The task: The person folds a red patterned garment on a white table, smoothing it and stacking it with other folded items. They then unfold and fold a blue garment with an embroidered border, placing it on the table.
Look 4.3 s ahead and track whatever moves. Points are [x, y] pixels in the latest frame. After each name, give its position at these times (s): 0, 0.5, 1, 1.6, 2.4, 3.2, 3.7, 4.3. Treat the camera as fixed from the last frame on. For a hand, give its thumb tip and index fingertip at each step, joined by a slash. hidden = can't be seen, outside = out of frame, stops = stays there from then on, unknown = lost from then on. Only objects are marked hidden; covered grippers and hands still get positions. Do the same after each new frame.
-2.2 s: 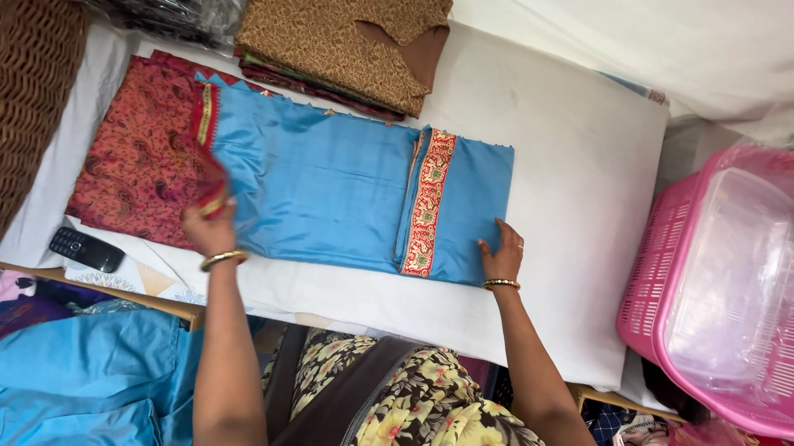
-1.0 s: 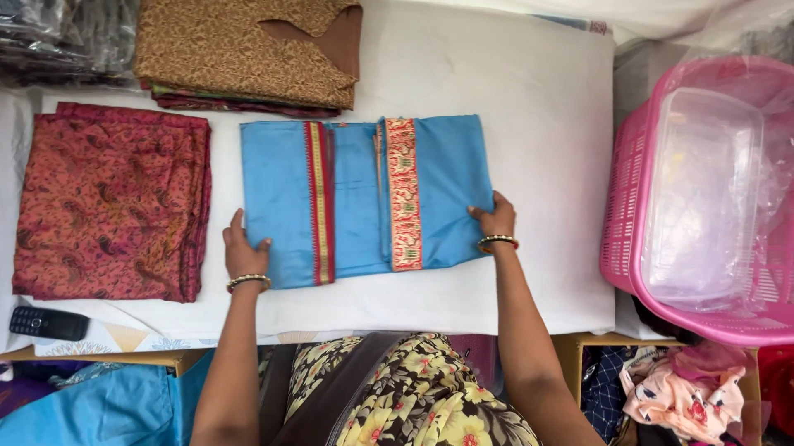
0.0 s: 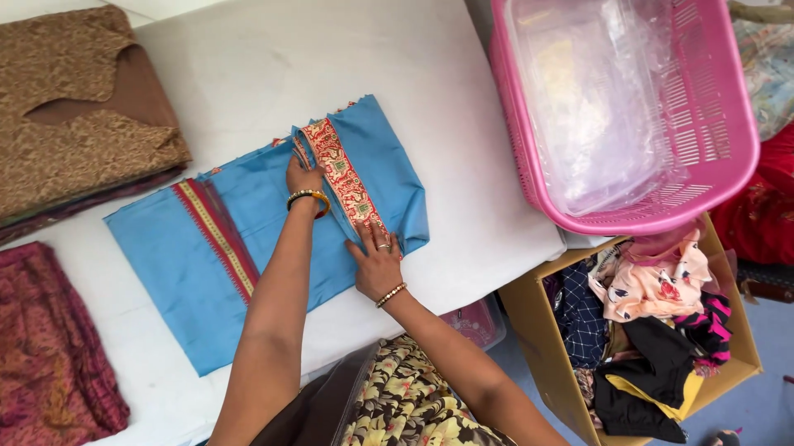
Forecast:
blue garment with embroidered border: [273, 229] [280, 220] [288, 225] [295, 233] [322, 218] [319, 206] [317, 200] [288, 228]
left hand: [326, 163]/[313, 153] [334, 170]/[290, 146] [355, 217]/[324, 179] [180, 313]/[163, 308] [236, 282]/[202, 270] [358, 194]/[328, 171] [377, 183]/[345, 148] [283, 226]/[294, 218]
right hand: [365, 266]/[349, 244] [433, 246]/[445, 215] [451, 242]/[443, 214] [276, 288]/[268, 255] [313, 243]/[318, 205] [404, 221]/[411, 204] [411, 206]/[421, 189] [334, 229]/[319, 194]

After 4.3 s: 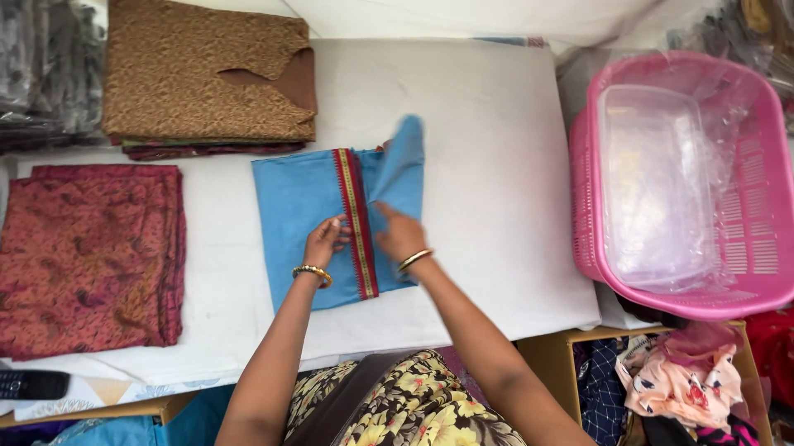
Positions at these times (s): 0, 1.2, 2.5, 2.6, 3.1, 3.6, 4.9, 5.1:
blue garment with embroidered border: [341, 223] [283, 222] [332, 250] [333, 250] [330, 249] [329, 249] [334, 236] [339, 237]
left hand: [338, 221]/[346, 217] [232, 202]/[212, 181] [290, 300]/[278, 297] [290, 302]/[281, 309] [296, 313]/[292, 310] [299, 313]/[299, 305] [327, 206]/[315, 177] [327, 223]/[316, 189]
right hand: [381, 235]/[378, 201] [225, 319]/[212, 282] [382, 288]/[385, 257] [365, 311]/[363, 275] [373, 324]/[364, 307] [352, 328]/[344, 316] [338, 334]/[327, 299] [356, 331]/[343, 303]

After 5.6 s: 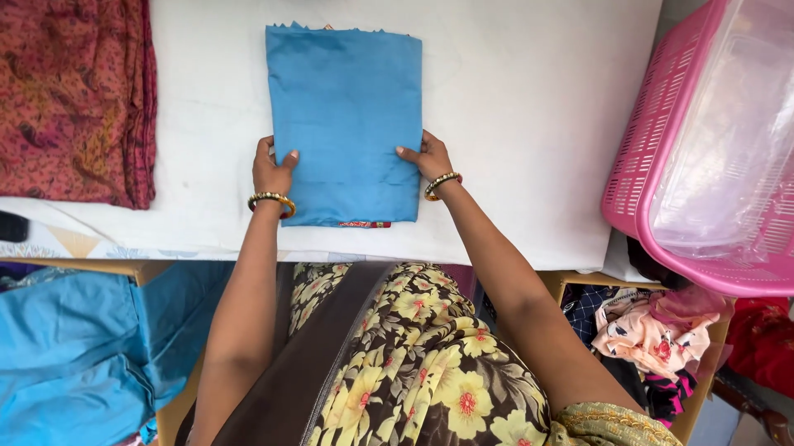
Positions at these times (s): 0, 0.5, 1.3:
blue garment with embroidered border: [347, 128] [347, 146] outside
left hand: [296, 151]/[278, 137] [299, 143]/[291, 128] outside
right hand: [397, 147]/[404, 133] [386, 164]/[391, 146] [72, 118]/[69, 86]

